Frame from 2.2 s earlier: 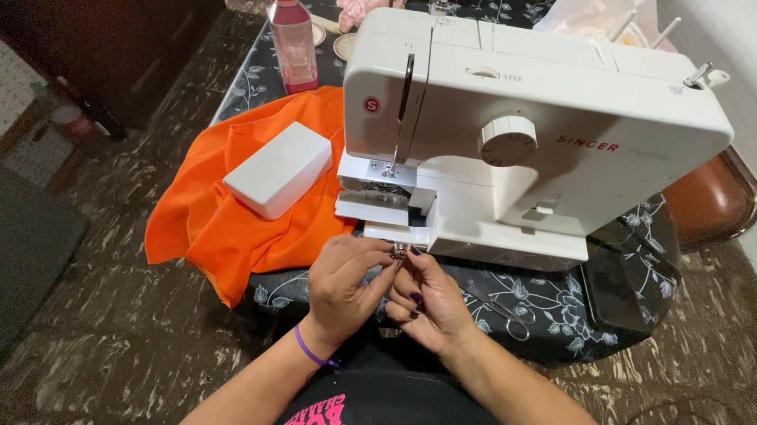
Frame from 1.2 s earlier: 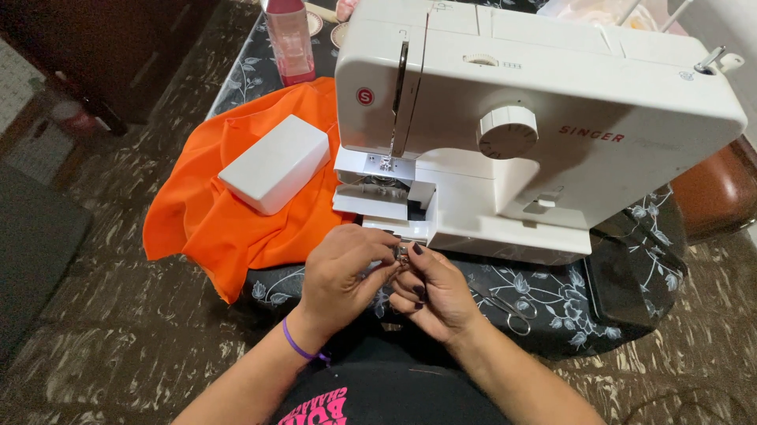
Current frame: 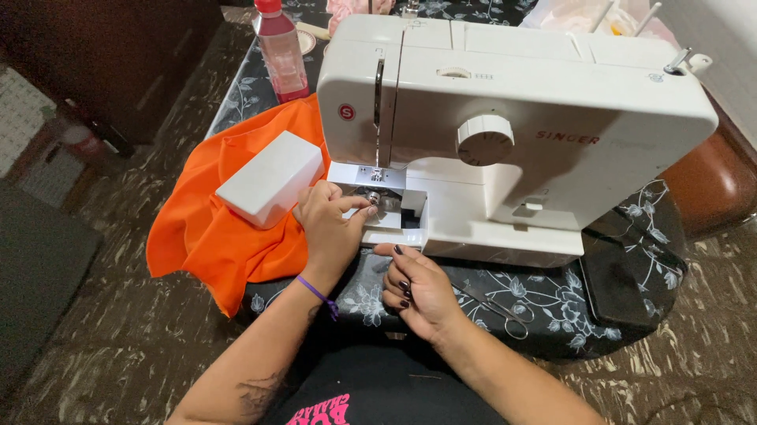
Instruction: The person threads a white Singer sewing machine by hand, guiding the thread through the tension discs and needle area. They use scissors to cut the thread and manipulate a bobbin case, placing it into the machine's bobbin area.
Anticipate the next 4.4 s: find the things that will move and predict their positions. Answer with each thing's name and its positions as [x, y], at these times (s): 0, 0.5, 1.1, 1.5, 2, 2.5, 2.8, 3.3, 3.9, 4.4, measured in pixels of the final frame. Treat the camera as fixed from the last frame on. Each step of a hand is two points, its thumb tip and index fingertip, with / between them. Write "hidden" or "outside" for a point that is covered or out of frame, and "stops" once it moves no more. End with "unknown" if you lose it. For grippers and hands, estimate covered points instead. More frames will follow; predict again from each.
left hand: [372, 207]/[366, 208] [374, 199]/[369, 202] [376, 198]/[371, 201] [374, 197]/[371, 200] [370, 196]/[367, 196] [373, 195]/[370, 206] [370, 193]/[368, 202] [355, 188]/[358, 186] [347, 187]/[352, 190] [336, 184]/[344, 189]
right hand: [394, 249]/[376, 248] [391, 259]/[378, 259] [392, 265]/[377, 262] [391, 266]/[377, 262] [392, 268]/[378, 262] [387, 296]/[381, 280] [492, 248]/[496, 232] [729, 93]/[685, 108] [672, 145]/[687, 102] [689, 122]/[673, 101]

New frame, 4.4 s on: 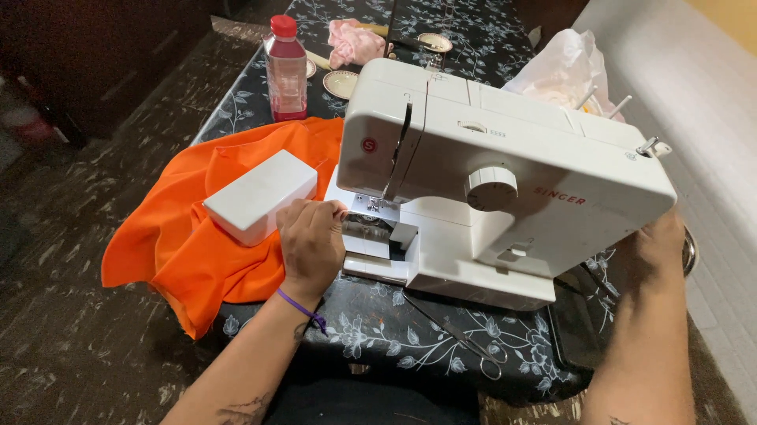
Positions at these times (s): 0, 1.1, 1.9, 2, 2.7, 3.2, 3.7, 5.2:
metal scissors: [458, 338] [458, 338] [458, 338] [458, 338] [458, 338] [458, 338] [458, 338] [385, 411]
thin sewing thread: [357, 213] [344, 210] hidden hidden hidden hidden [355, 213] [232, 353]
left hand: [336, 209]/[342, 214] [307, 204]/[316, 209] [344, 213]/[332, 202] [361, 217]/[342, 204] [371, 201]/[355, 216] [349, 222]/[348, 228] [336, 204]/[337, 210] [212, 380]/[223, 389]
right hand: [648, 194]/[634, 175] [627, 192]/[624, 153] [442, 375]/[457, 327] [437, 380]/[447, 335] [440, 375]/[443, 345] [439, 376]/[443, 346] [439, 375]/[443, 345] outside/[400, 394]

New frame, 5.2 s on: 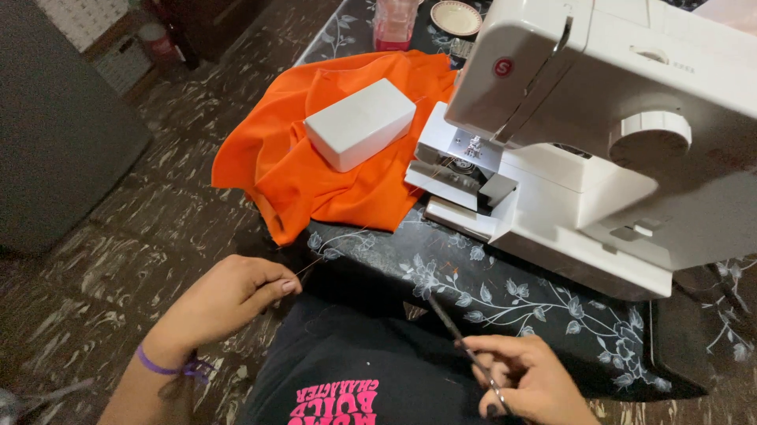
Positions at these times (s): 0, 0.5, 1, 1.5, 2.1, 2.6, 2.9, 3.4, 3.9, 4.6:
metal scissors: [466, 349] [380, 333] [528, 310] [560, 287] [613, 265] [613, 265] hidden hidden hidden hidden
white plastic extension table: [360, 124] [360, 124] [360, 124] [360, 124] [360, 124] [360, 124] [360, 124] [369, 118] [370, 113] [432, 185]
white hinged bobbin cover: [441, 188] [441, 188] [441, 188] [441, 188] [441, 188] [441, 188] [441, 188] [447, 173] [454, 167] hidden
thin sewing thread: [311, 266] [328, 275] hidden hidden hidden hidden hidden hidden hidden hidden
left hand: [293, 284]/[300, 295] [312, 300]/[301, 313] [296, 165]/[260, 97] [437, 170]/[427, 170] [432, 76]/[422, 79] [456, 71]/[445, 75] [426, 74]/[426, 65] [372, 156]/[329, 87] [356, 157]/[323, 91] [397, 217]/[404, 148]
right hand: [481, 392]/[460, 345] [402, 378]/[389, 360] [536, 372]/[538, 341] [572, 346]/[565, 335] [573, 365]/[576, 347] [537, 340]/[536, 326] [505, 233]/[492, 229] [486, 200]/[488, 211] [497, 175]/[498, 186] [475, 209]/[480, 183]

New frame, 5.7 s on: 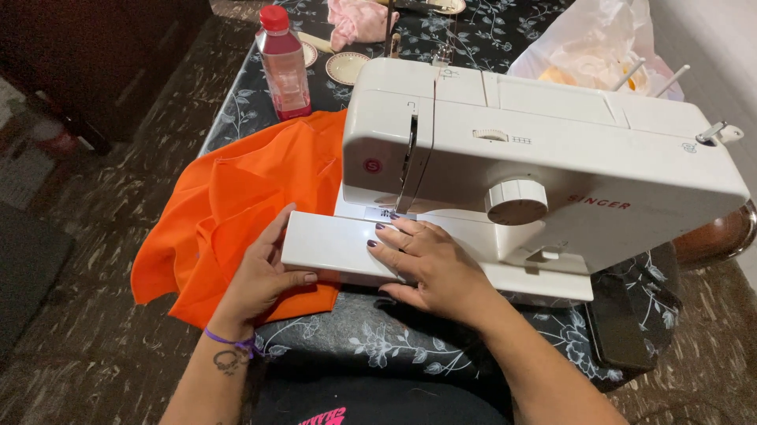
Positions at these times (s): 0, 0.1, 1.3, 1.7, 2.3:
white plastic extension table: [347, 249] [346, 248] [365, 252] [380, 253] [379, 258]
left hand: [317, 283]/[290, 208] [314, 282]/[287, 208] [327, 280]/[299, 206] [335, 279]/[304, 204] [342, 278]/[311, 207]
right hand: [384, 290]/[371, 248] [383, 289]/[370, 247] [408, 290]/[403, 254] [414, 291]/[413, 256] [412, 291]/[417, 257]

